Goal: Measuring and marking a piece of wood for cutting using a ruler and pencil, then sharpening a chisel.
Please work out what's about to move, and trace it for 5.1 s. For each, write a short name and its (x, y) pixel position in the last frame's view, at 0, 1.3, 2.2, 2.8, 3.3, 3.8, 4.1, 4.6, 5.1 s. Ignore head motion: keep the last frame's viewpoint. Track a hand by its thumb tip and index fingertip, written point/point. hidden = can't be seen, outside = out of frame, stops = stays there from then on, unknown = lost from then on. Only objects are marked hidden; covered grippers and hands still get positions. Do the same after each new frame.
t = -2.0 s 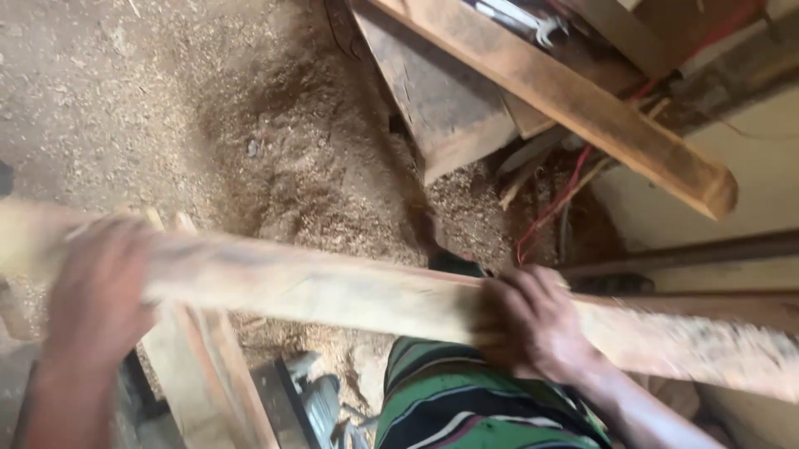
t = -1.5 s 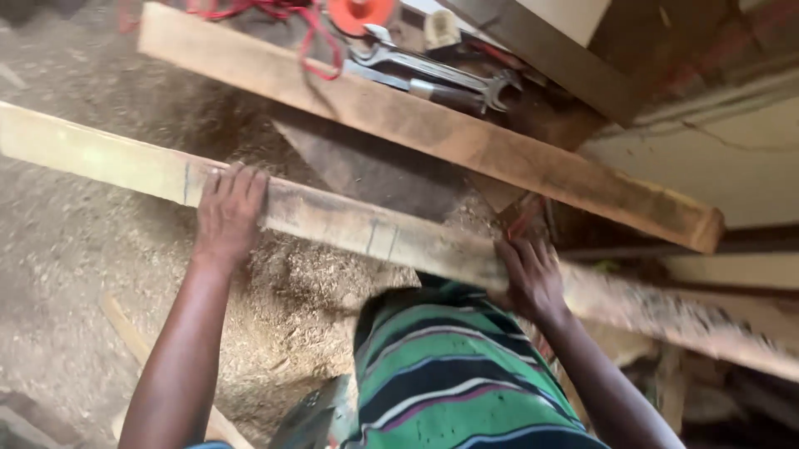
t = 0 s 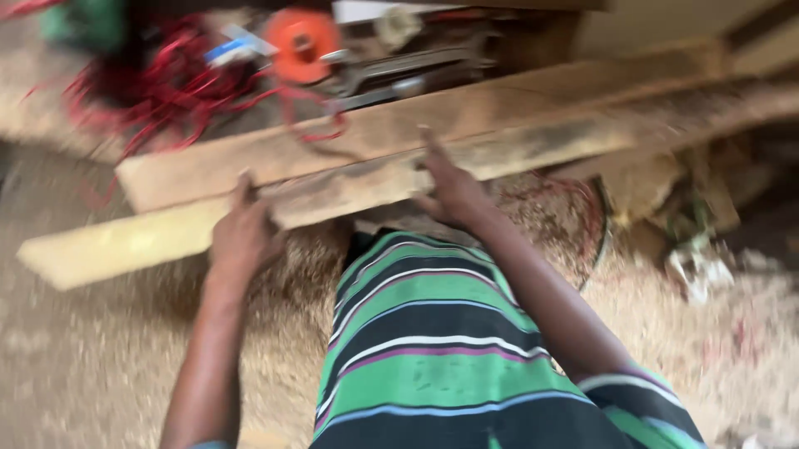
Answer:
left hand: (280, 235)/(269, 213) (247, 278)/(237, 279) (259, 277)/(252, 272) (268, 277)/(255, 267) (269, 275)/(253, 265) (348, 263)/(343, 254) (357, 265)/(348, 256) (357, 264)/(350, 258) (383, 267)/(369, 250)
right hand: (416, 201)/(422, 158) (512, 148)/(542, 138) (505, 140)/(533, 133) (515, 154)/(529, 155) (447, 224)/(466, 222) (444, 221)/(465, 223) (456, 223)/(471, 224) (487, 199)/(506, 200) (496, 225)/(500, 199)

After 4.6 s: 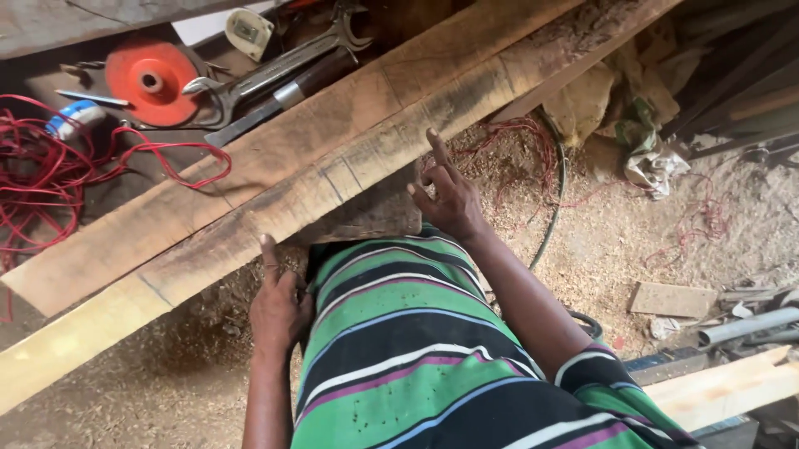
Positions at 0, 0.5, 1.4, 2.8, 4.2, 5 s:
wide pale plank with a pencilled X: (737, 389) (737, 389) (737, 389) (524, 385) (318, 111) (330, 96)
left hand: (306, 293)/(297, 290) (332, 288)/(312, 277) (577, 406)/(578, 416) outside (168, 277)/(157, 274) (197, 266)/(179, 263)
right hand: (412, 189)/(431, 184) (431, 211)/(428, 182) (494, 429)/(481, 446) (568, 263)/(552, 253) (445, 79)/(430, 0) (434, 169)/(422, 134)

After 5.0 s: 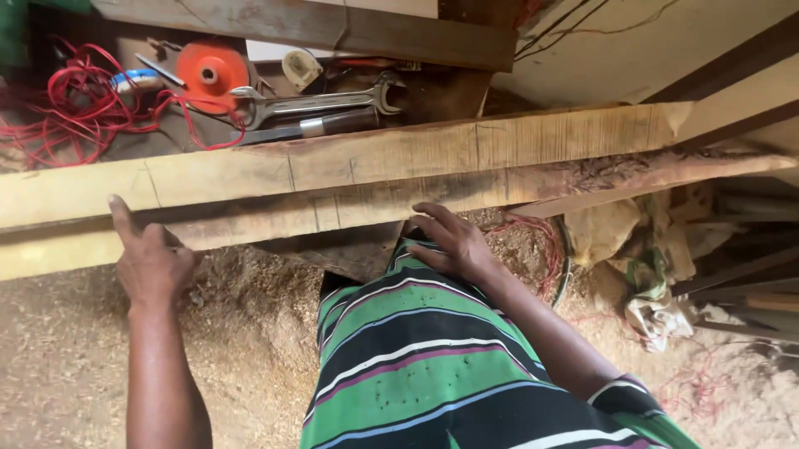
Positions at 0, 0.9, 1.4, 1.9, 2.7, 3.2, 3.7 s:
left hand: (185, 247)/(172, 239) (195, 253)/(175, 241) (182, 250)/(178, 245) (307, 356)/(300, 353) outside outside outside
right hand: (415, 253)/(416, 220) (425, 219)/(441, 193) (457, 194)/(475, 178) (471, 219)/(494, 202) (465, 214)/(479, 185) (464, 438)/(441, 425) outside/(453, 441)

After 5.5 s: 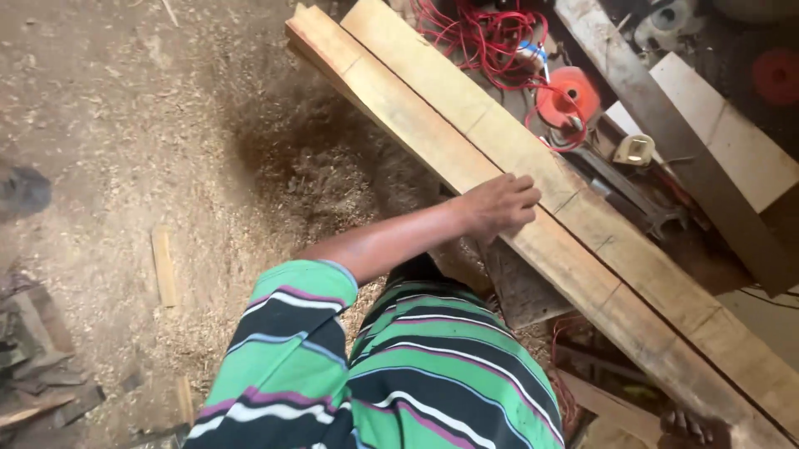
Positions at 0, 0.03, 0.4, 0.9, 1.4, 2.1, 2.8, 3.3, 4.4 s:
shorter orange-tinted plank with pencil lines: (543, 243) (543, 242) (520, 220) stops
tapered plank with a pale pointed end: (293, 168) (293, 168) (420, 169) outside stops
left hand: (506, 227)/(518, 216) (508, 226)/(516, 217) (476, 207)/(476, 178) (400, 185)/(420, 137) (404, 196)/(414, 141) (404, 194)/(401, 142) (409, 192)/(398, 139) (424, 183)/(396, 143) (436, 443)/(425, 440)

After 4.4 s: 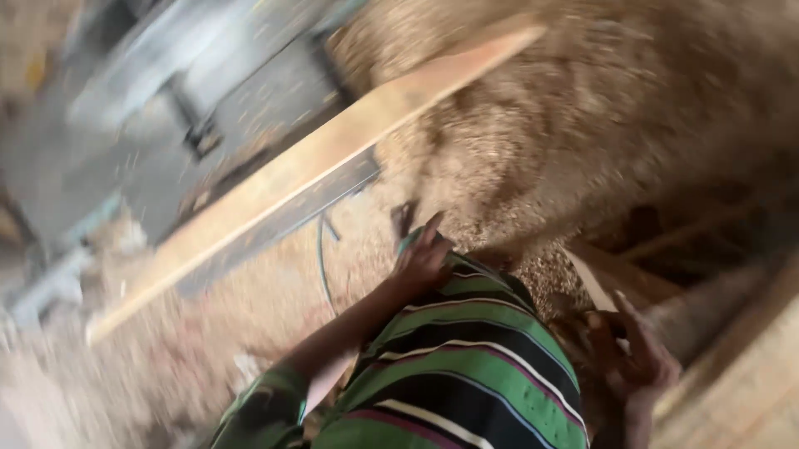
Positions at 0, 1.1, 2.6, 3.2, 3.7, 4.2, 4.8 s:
tapered plank with a pale pointed end: (293, 168) (293, 168) (329, 193) (325, 207) (360, 207) (594, 272) (632, 300)
left hand: (450, 261)/(451, 249) (255, 256)/(243, 248) (258, 242)/(246, 238) (235, 251)/(209, 208) (265, 180)/(268, 149) (731, 285)/(782, 319) outside
right hand: (597, 319)/(617, 298) (323, 234)/(317, 215) (332, 147)/(329, 118) (356, 187)/(343, 154) (446, 342)/(471, 322) outside outside

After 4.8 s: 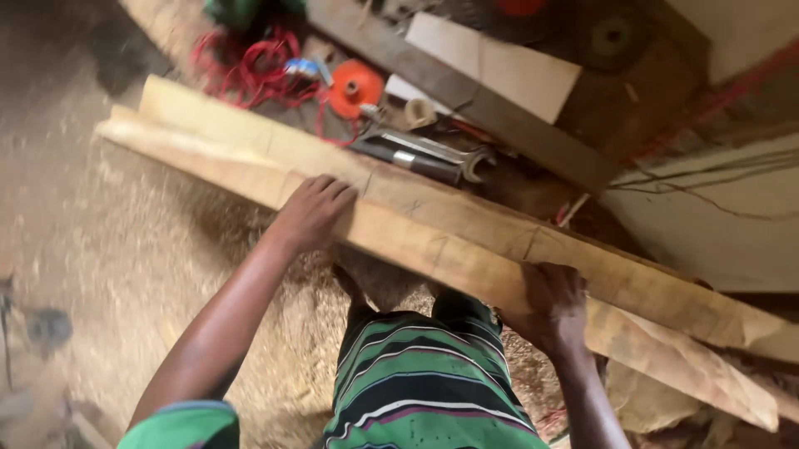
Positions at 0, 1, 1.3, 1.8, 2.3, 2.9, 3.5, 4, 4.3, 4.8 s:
tapered plank with a pale pointed end: (406, 243) (374, 260) (393, 270) (393, 270) (393, 270) (393, 270) (393, 270) (393, 270) (393, 270) hidden
circular saw blade with a red centre: (519, 5) (519, 5) (519, 5) outside outside outside outside stops
left hand: (332, 229)/(353, 190) (289, 218)/(294, 186) (263, 212)/(269, 198) (221, 216)/(232, 208) (278, 233)/(262, 227) (333, 354)/(334, 334) (340, 332)/(339, 316) unknown
right hand: (503, 305)/(522, 262) (509, 98)/(510, 106) (549, 32)/(560, 34) (522, 2)/(521, 15) outside outside outside outside outside (133, 363)/(133, 365)

